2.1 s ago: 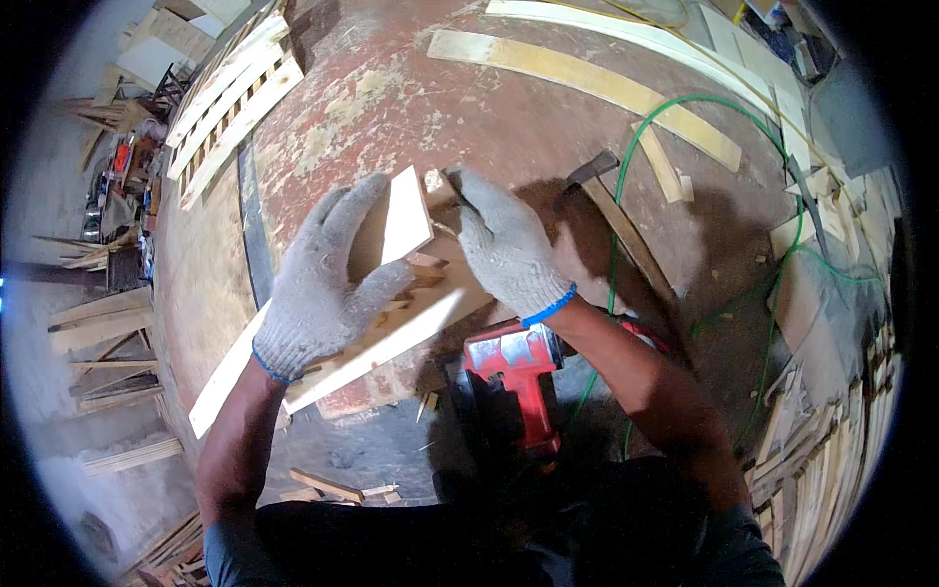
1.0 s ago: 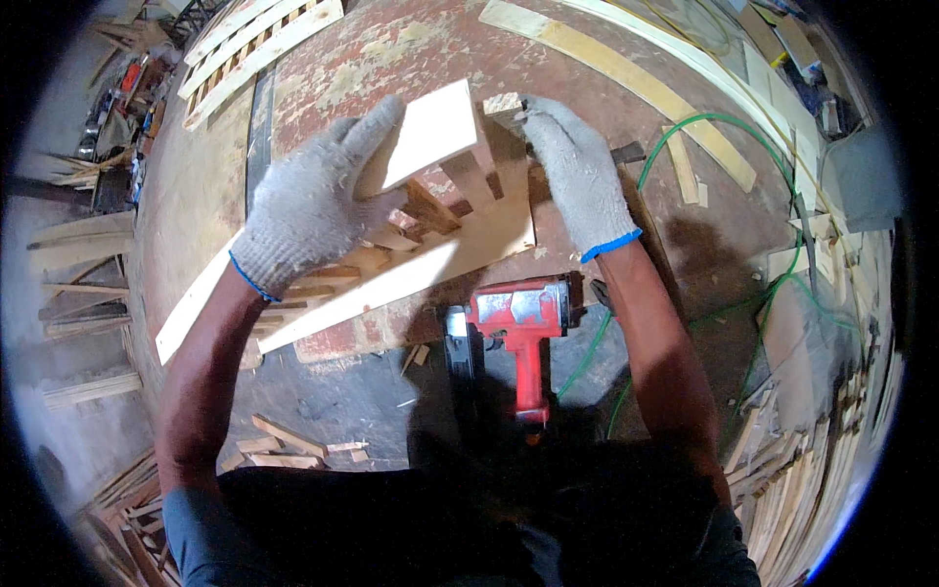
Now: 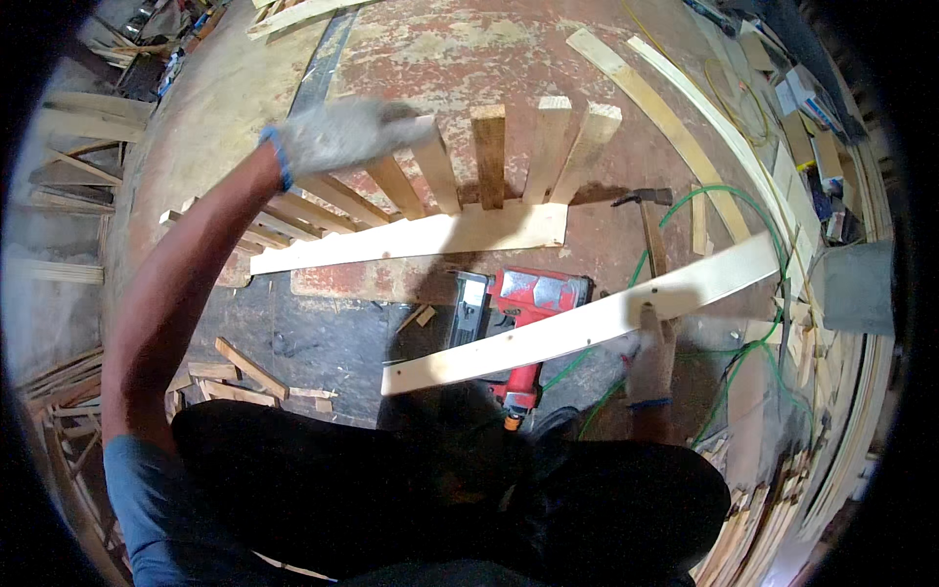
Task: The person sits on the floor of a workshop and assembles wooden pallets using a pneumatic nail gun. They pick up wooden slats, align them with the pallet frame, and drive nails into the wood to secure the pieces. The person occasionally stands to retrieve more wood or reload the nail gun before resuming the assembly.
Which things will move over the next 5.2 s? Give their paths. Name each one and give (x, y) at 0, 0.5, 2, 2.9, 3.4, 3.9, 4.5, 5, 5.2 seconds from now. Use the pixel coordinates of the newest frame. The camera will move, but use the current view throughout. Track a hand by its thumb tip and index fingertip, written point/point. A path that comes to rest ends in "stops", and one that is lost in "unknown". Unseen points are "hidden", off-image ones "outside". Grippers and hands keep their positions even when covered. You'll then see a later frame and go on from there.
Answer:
pale wooden plank with knots: (594, 323) (571, 345) (562, 344) (566, 345) (578, 332) (551, 300) (312, 120) (303, 163) (302, 166)
slatted wooden pallet frame: (389, 198) (394, 232) (372, 120) (366, 164) (362, 161) (372, 178) stops
left hand: (428, 135)/(408, 108) (427, 168)/(399, 186) (210, 72)/(207, 96) (190, 165)/(208, 187) (185, 185)/(194, 192) (434, 345)/(427, 304) (370, 215)/(382, 193) (352, 177)/(377, 162) (348, 178)/(375, 162)
right hand: (652, 303)/(641, 297) (647, 319)/(637, 339) (540, 339)/(534, 350) (614, 335)/(585, 346) (604, 315)/(588, 321) (609, 266)/(592, 280) (518, 296)/(525, 220) (550, 241)/(532, 148) (552, 219)/(531, 129)

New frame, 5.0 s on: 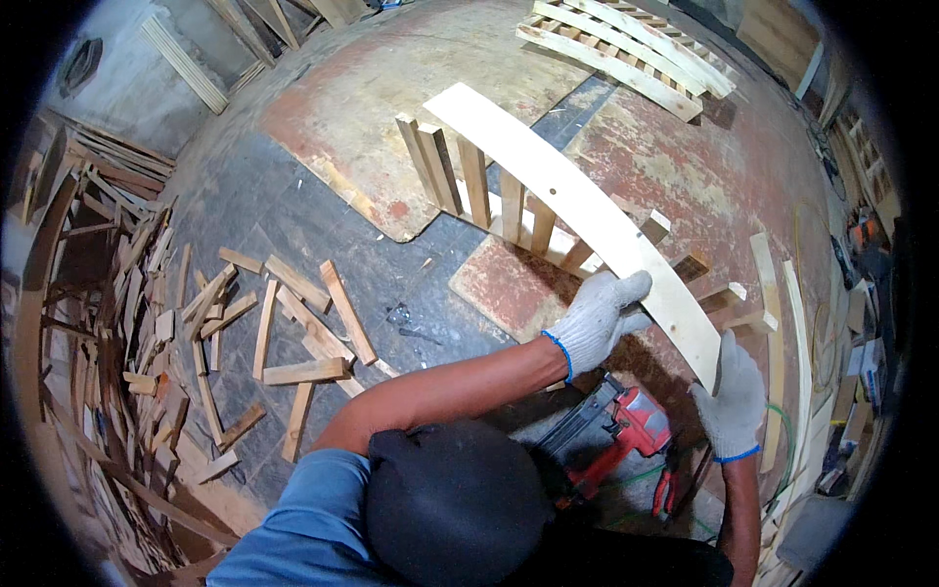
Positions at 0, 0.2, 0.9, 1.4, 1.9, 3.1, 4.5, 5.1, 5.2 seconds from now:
pale wooden plank with knots: (590, 214) (588, 216) (650, 228) (698, 264) (690, 252) (700, 244) (687, 229) (659, 209) (646, 199)
slatted wooden pallet frame: (543, 230) (543, 230) (543, 230) (543, 230) (543, 230) (584, 260) (635, 232) stops
red pneumatic nail gun: (616, 436) (616, 436) (616, 436) (616, 436) (616, 436) (616, 436) (620, 425) (785, 433) (819, 409)
left hand: (649, 274)/(656, 270) (644, 270)/(654, 269) (605, 199)/(604, 214) (686, 283)/(718, 257) (729, 315)/(759, 285) (745, 306)/(767, 276) (745, 312)/(769, 274) (749, 308)/(769, 274) (747, 303)/(763, 268)
right hand: (698, 392)/(733, 331) (710, 380)/(743, 322) (698, 292)/(715, 263) (760, 295)/(777, 271) (759, 330)/(753, 312) (748, 327)/(734, 316) (612, 434)/(605, 431) (770, 453)/(756, 468) (816, 430)/(802, 438)

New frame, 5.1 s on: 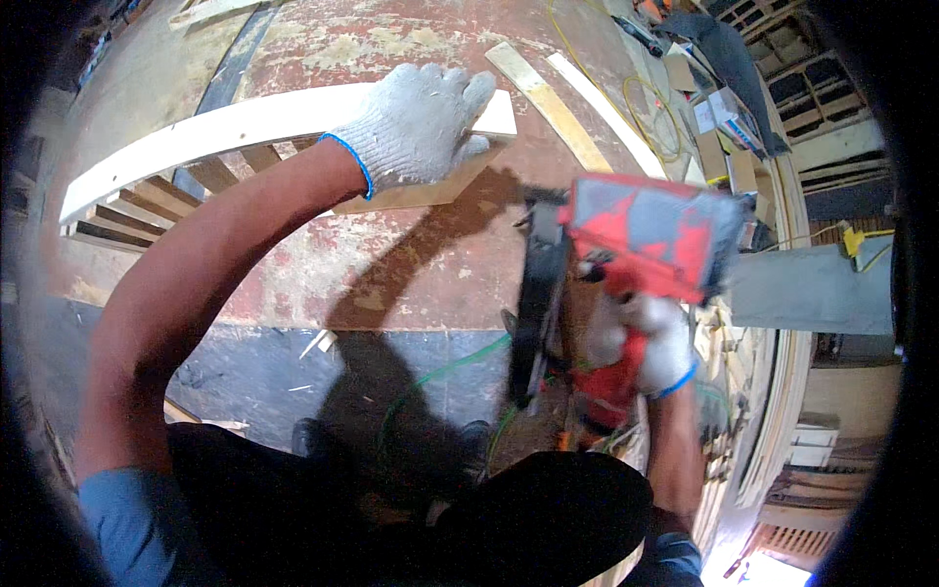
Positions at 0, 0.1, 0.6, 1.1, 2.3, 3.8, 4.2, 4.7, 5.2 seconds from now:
pale wooden plank with knots: (264, 120) (246, 123) (250, 122) (246, 124) (233, 131) (255, 97) (287, 103) (271, 107) (246, 125)
slatted wooden pallet frame: (264, 161) (264, 161) (264, 161) (264, 161) (264, 161) (271, 180) (325, 174) (326, 169) (305, 184)
red pneumatic nail gun: (628, 271) (668, 222) (651, 151) (632, 124) (607, 110) (672, 172) (604, 179) (505, 189) (365, 148)
left hand: (474, 137)/(482, 80) (468, 133)/(470, 79) (484, 135)/(480, 79) (481, 144)/(477, 82) (468, 144)/(471, 82) (107, 180)/(125, 174) (171, 165)/(177, 128) (195, 191)/(187, 129) (200, 190)/(194, 151)
right hand: (623, 303)/(615, 326) (683, 251)/(664, 268) (672, 169)/(671, 196) (651, 121)/(650, 150) (624, 100)/(628, 137) (686, 141)/(678, 161) (636, 181)/(631, 198) (539, 261)/(554, 220) (378, 210)/(422, 234)

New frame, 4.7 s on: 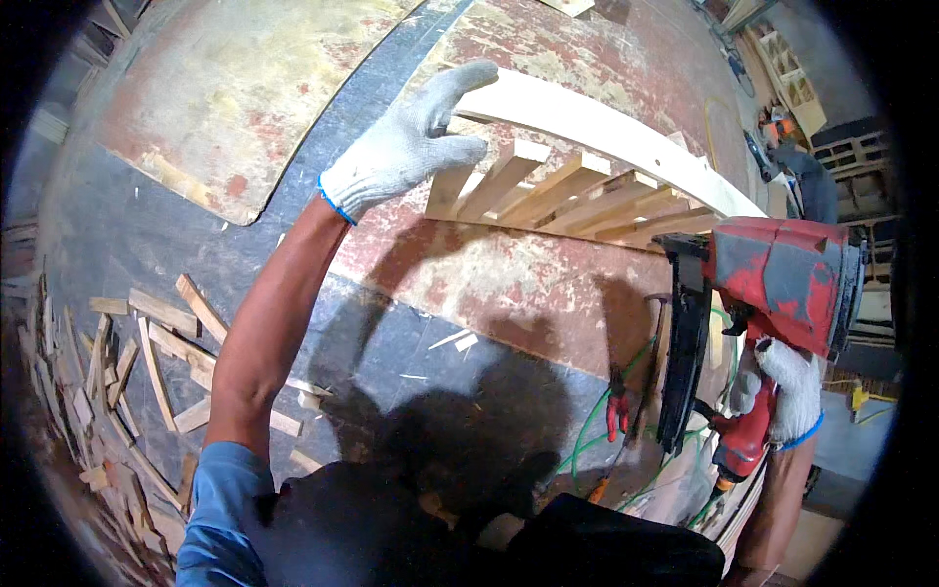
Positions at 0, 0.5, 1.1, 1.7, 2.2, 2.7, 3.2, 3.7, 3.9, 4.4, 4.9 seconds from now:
pale wooden plank with knots: (634, 142) (594, 135) (527, 115) (528, 107) (526, 117) (545, 109) (521, 110) (515, 110) (510, 106) (519, 109) (509, 105)
slatted wooden pallet frame: (594, 203) (562, 201) (540, 201) (545, 200) (546, 203) (562, 210) (545, 202) (542, 202) stops
red pneumatic nail gun: (756, 308) (751, 268) (687, 197) (696, 192) (702, 202) (720, 197) (683, 182) (676, 181) (682, 181) (676, 183) (658, 160)
left hand: (486, 151)/(486, 75) (479, 150)/(484, 104) (482, 158)/(480, 101) (495, 158)/(498, 74) (492, 158)/(497, 93) (501, 157)/(507, 89) (490, 152)/(482, 84) (482, 149)/(476, 119) (484, 139)/(477, 87) (490, 157)/(476, 93) (491, 187)/(462, 144)
right hand: (760, 357)/(755, 330) (768, 321)/(754, 331) (706, 241)/(690, 233) (712, 237)/(697, 238) (724, 259)/(703, 260) (736, 263)/(726, 252) (694, 250)/(677, 230) (691, 255)/(678, 234) (696, 244)/(686, 246) (689, 236)/(673, 258) (705, 191)/(681, 238)

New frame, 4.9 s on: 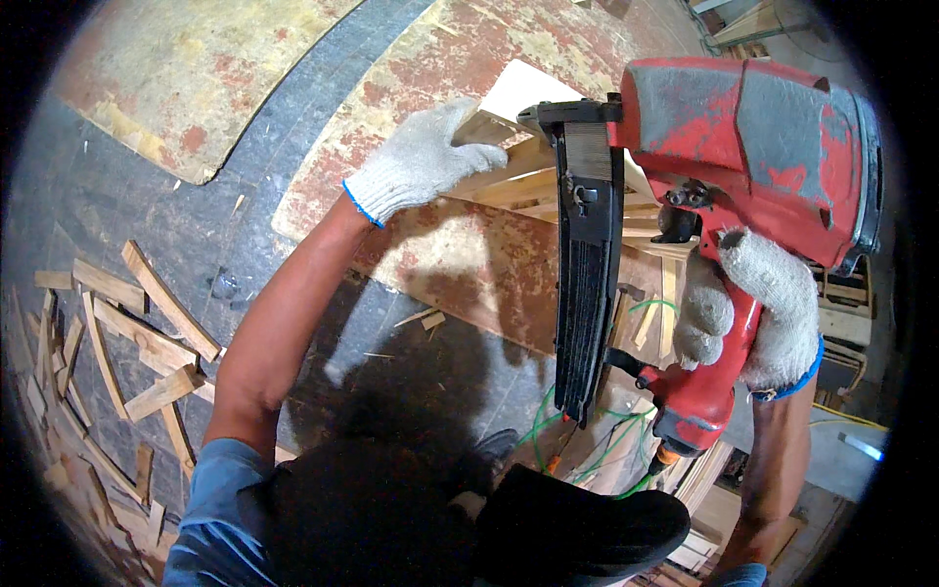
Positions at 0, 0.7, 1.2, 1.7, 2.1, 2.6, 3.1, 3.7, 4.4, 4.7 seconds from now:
pale wooden plank with knots: (543, 88) (567, 97) (553, 90) (575, 115) (563, 112) (579, 119) (571, 111) (678, 193) (678, 184) (672, 176)
slatted wooden pallet frame: (536, 188) (564, 196) (552, 193) (582, 200) (568, 214) (576, 217) (580, 212) (590, 211) stops
red pneumatic nail gun: (712, 195) (735, 195) (722, 183) (738, 241) (738, 268) (737, 271) (746, 249) (754, 209) (751, 187) (758, 199)
left hand: (513, 167)/(481, 116) (526, 174)/(498, 126) (519, 173)/(502, 138) (529, 169)/(508, 116) (512, 146)/(498, 88) (530, 142)/(502, 119) (538, 144)/(503, 106) (539, 149)/(500, 100) (537, 147)/(496, 93) (529, 145)/(494, 98)
right hand: (747, 236)/(713, 265) (762, 239)/(750, 292) (757, 230)/(725, 261) (761, 291)/(743, 298) (729, 275)/(711, 305) (726, 286)/(705, 292) (748, 273)/(729, 291) (768, 227)/(754, 262) (769, 205)/(753, 234) (767, 227)/(753, 249)

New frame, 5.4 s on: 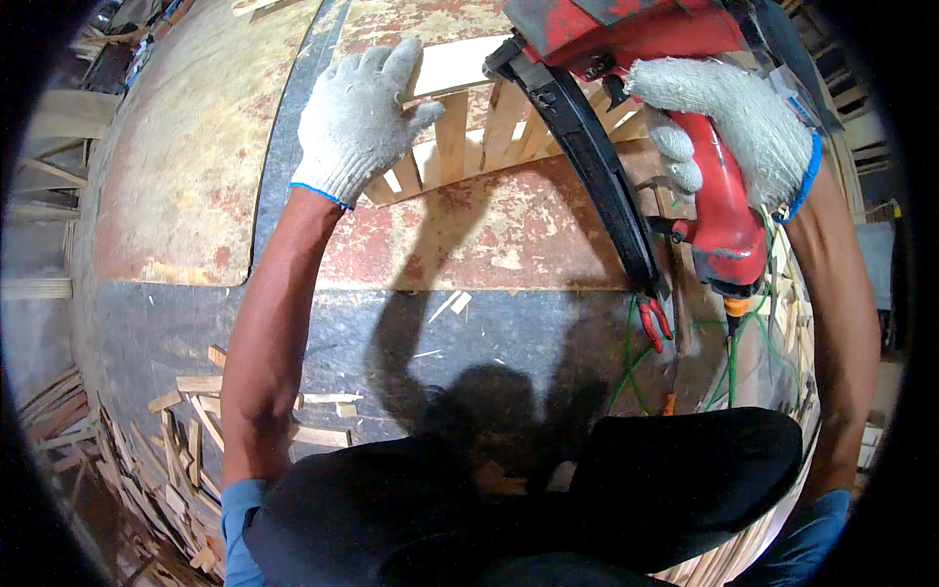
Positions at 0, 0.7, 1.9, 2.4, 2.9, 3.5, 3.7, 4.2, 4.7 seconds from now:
pale wooden plank with knots: (469, 62) (453, 64) (448, 67) (446, 65) (515, 58) (511, 58) (513, 56) (524, 58) (514, 59)
slatted wooden pallet frame: (521, 132) (511, 132) (498, 126) (497, 123) (545, 116) (539, 122) (540, 120) (535, 122) (528, 126)
red pneumatic nail gun: (634, 56) (585, 21) (531, 6) (536, 3) (654, 23) (666, 43) (662, 37) (657, 23) (640, 20)
left hand: (431, 105)/(408, 45) (434, 104)/(414, 47) (442, 104)/(417, 45) (440, 103)/(416, 46) (444, 104)/(421, 45) (493, 86)/(489, 29) (497, 87)/(488, 31) (504, 89)/(489, 38) (501, 97)/(489, 41)
right hand: (634, 74)/(638, 98) (595, 35)/(607, 59) (549, 6)/(607, 42) (569, 13)/(629, 53) (654, 40)/(682, 75) (670, 43)/(667, 63) (668, 42)/(678, 73) (676, 30)/(702, 67) (657, 32)/(683, 67)

